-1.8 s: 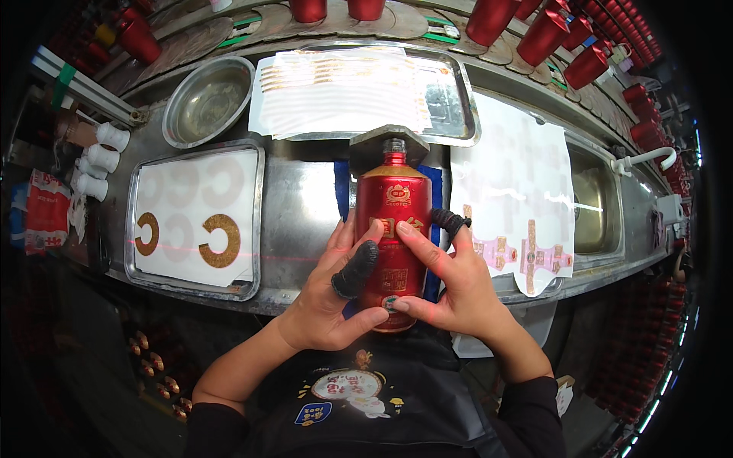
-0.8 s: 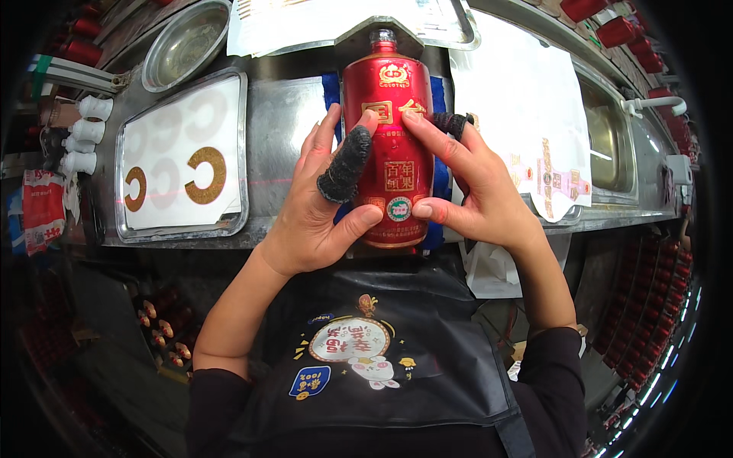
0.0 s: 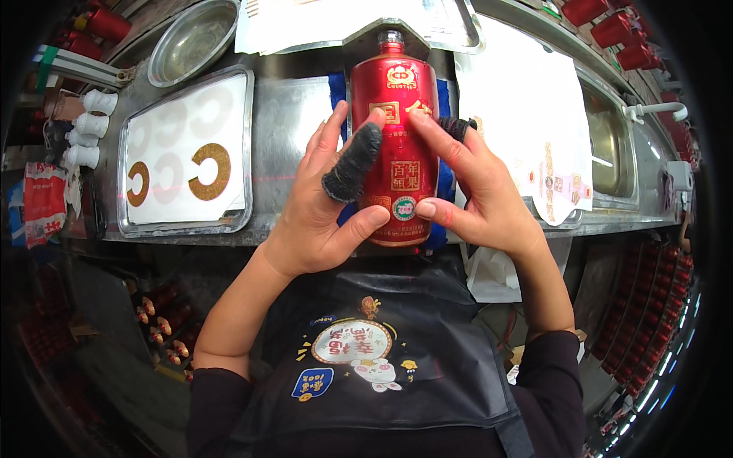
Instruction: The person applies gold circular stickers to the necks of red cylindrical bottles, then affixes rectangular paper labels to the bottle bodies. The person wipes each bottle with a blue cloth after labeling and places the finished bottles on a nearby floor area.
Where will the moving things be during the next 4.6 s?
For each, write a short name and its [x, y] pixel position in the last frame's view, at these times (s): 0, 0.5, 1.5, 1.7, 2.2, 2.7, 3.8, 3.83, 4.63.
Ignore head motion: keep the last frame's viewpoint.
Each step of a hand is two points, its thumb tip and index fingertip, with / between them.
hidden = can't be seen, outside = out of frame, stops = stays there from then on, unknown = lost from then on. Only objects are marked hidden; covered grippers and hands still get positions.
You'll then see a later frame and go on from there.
red bottle with gold lettering: [395, 143] [396, 140] [392, 140] [385, 132] [385, 159] [392, 148] [385, 144] [382, 139] [378, 140]
blue scraper card: hidden hidden [489, 138] [427, 169] [366, 50] [424, 105] [411, 117] [404, 147] [459, 209]
left hand: [388, 217]/[386, 130] [394, 216]/[390, 126] [381, 236]/[337, 122] [382, 234]/[338, 124] [384, 236]/[339, 129] [368, 157]/[364, 105] [392, 254]/[356, 149] [390, 247]/[357, 148] [384, 232]/[358, 155]
right hand: [417, 214]/[415, 116] [416, 215]/[412, 123] [493, 132]/[486, 109] [420, 203]/[423, 177] [375, 104]/[375, 73] [426, 83]/[434, 53] [422, 156]/[421, 142] [426, 172]/[421, 168] [456, 189]/[463, 185]

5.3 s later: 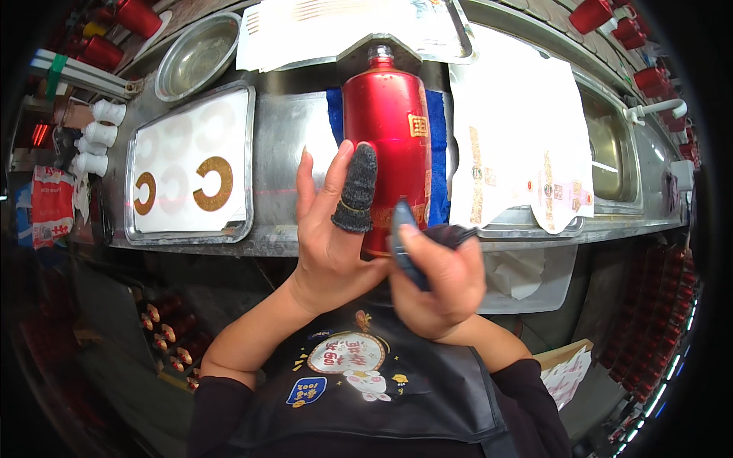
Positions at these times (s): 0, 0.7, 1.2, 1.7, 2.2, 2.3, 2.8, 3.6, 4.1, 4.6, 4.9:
red bottle with gold lettering: [389, 149] [398, 144] [390, 155] [387, 156] [389, 153] [391, 152] [384, 157] [422, 139] [237, 347] [312, 438] [337, 450]
blue scraper card: [407, 243] [371, 261] [417, 259] [427, 80] [407, 200] [417, 233] [457, 213] hidden hidden hidden hidden
left hand: [399, 235]/[372, 158] [390, 240]/[360, 188] [379, 261]/[316, 180] [409, 254]/[356, 155] [388, 248]/[358, 161] [387, 247]/[355, 159] [383, 246]/[367, 178] [415, 26]/[402, 44] [208, 347]/[198, 338] [306, 449]/[309, 451] outside
right hand: [400, 249]/[404, 230] [386, 271]/[356, 254] [417, 264]/[414, 257] [419, 88]/[428, 72] [410, 191]/[407, 191] [400, 214]/[396, 198] [449, 214]/[460, 214] [425, 219]/[456, 136] [359, 258]/[283, 238] [327, 184]/[321, 173] [337, 153]/[333, 138]

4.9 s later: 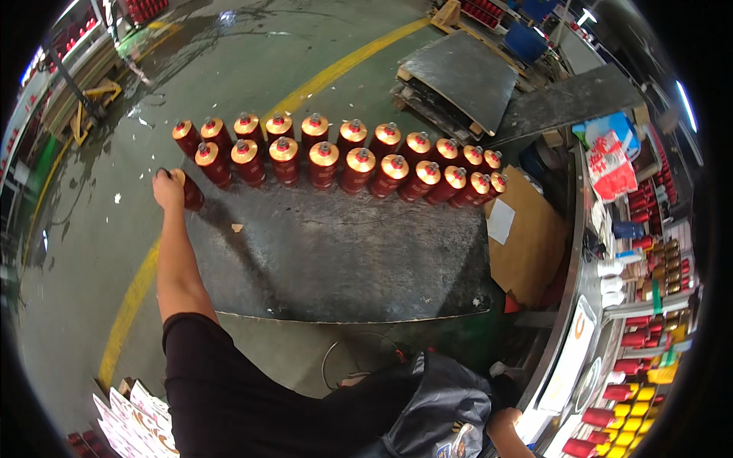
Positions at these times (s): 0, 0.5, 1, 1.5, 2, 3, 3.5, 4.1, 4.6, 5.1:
red bottle with gold lettering: [188, 191] [183, 171] hidden hidden hidden hidden hidden hidden hidden hidden
plain red bottle: hidden hidden hidden outside outside outside [577, 430] [580, 422] [571, 425] [570, 426]
gold C-shaped sticker: [554, 386] [554, 386] [554, 386] [554, 386] [554, 386] [554, 386] [554, 386] [554, 386] [590, 333] [607, 373]
left hand: [171, 171]/[165, 176] [165, 160]/[164, 163] [188, 138]/[181, 131] [562, 363]/[568, 357] [559, 411]/[570, 405] [568, 441]/[566, 436] [531, 438]/[567, 422] [554, 334]/[571, 315] [570, 304]/[578, 290] [585, 337]/[589, 330]
right hand: [492, 425]/[497, 422] [496, 435]/[503, 431] [472, 425]/[477, 424] [556, 452]/[567, 454] outside outside [549, 430]/[566, 430] [543, 430]/[561, 428] [535, 436]/[549, 435] [532, 428]/[534, 422]

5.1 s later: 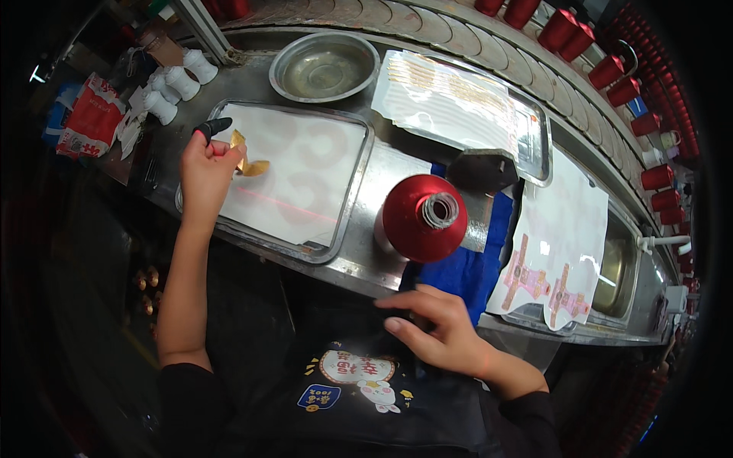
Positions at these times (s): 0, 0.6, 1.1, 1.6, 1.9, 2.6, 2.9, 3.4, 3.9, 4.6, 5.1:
blue scraper card: hidden [434, 348] [484, 268] [473, 267] [466, 267] [460, 276] [460, 278] hidden hidden hidden [448, 231]
plain red bottle: [421, 218] [421, 218] [421, 218] [417, 211] [415, 199] [416, 202] [416, 204] [417, 206] [415, 198] [405, 175] [403, 188]
gold C-shaped sticker: [244, 158] [408, 288] [434, 221] [434, 217] [430, 207] [426, 211] [423, 214] [433, 213] [447, 201] [423, 163] [421, 185]
left hand: [240, 146]/[229, 136] [381, 303]/[365, 269] [382, 225]/[360, 185] [409, 234]/[391, 170] [407, 226]/[387, 165] [403, 232]/[381, 167] unknown
right hand: [393, 328]/[387, 307] [423, 290]/[421, 264] [469, 203]/[471, 151] [446, 232]/[479, 154] [451, 212]/[468, 147] [443, 222]/[461, 152] [445, 217]/[467, 149] [441, 227]/[467, 155] [448, 214]/[477, 143] [442, 160]/[451, 112] [425, 175]/[427, 115]

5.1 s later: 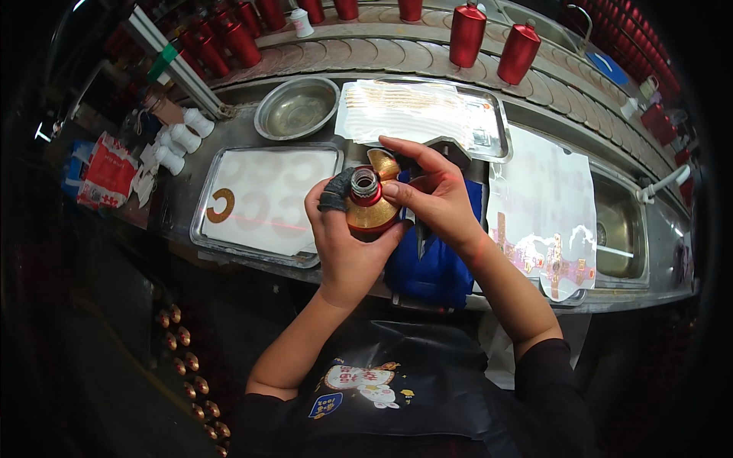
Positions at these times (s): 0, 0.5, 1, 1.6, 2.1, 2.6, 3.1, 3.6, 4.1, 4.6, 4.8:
blue scraper card: [420, 238] [424, 247] [417, 250] [425, 252] [433, 232] [420, 174] [430, 180] [381, 249] [388, 222] [394, 219] [388, 222]
plain red bottle: [370, 206] [365, 217] [360, 214] [357, 215] [358, 213] [359, 213] [363, 214] [367, 211] [373, 207] [365, 203] [376, 202]
gold C-shaped sticker: [374, 197] [368, 216] [361, 215] [359, 217] [360, 213] [361, 214] [365, 215] [371, 211] [379, 205] [372, 200] [384, 199]
left hand: [397, 227]/[349, 182] [380, 260]/[356, 180] [371, 265]/[367, 174] [360, 232]/[364, 185] [362, 232]/[366, 186] [361, 230]/[365, 183] [366, 237]/[365, 178] [383, 251]/[370, 178] [404, 236]/[359, 181] [392, 243]/[349, 163] [397, 241]/[365, 175]
right hand: [388, 192]/[382, 141] [387, 208]/[385, 157] [387, 206]/[389, 152] [379, 210]/[377, 186] [434, 183]/[415, 186] [408, 176]/[409, 149] [430, 190]/[425, 169] [396, 259]/[380, 251] [397, 248]/[378, 232] [409, 231]/[387, 214] [400, 234]/[379, 221]

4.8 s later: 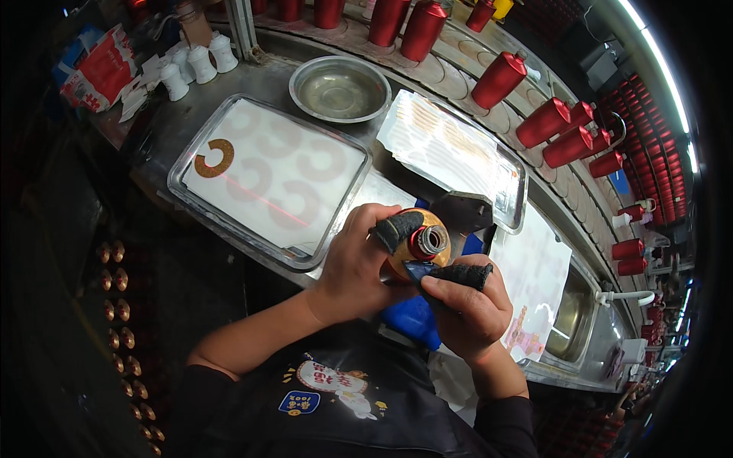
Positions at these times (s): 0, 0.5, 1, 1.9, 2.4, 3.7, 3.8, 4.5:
blue scraper card: [426, 276] [423, 276] [426, 276] [452, 246] [464, 255] [440, 273] [395, 293] [472, 349]
plain red bottle: [412, 245] [412, 247] [406, 241] [388, 247] [399, 253] [409, 234] [406, 226] [427, 286]
gold C-shaped sticker: [419, 244] [417, 246] [412, 241] [390, 247] [402, 253] [416, 232] [411, 224] [453, 229]
left hand: [411, 284]/[415, 216] [420, 291]/[416, 216] [413, 292]/[408, 211] [397, 287]/[394, 213] [402, 300]/[410, 217] [408, 280]/[401, 205] [407, 271]/[390, 199] [458, 295]/[432, 226]
right hand: [427, 287]/[425, 278] [422, 288]/[425, 274] [426, 285]/[430, 272] [441, 249]/[448, 233] [455, 243]/[463, 229] [432, 274]/[435, 264] [409, 292]/[404, 282] [473, 319]/[470, 312]

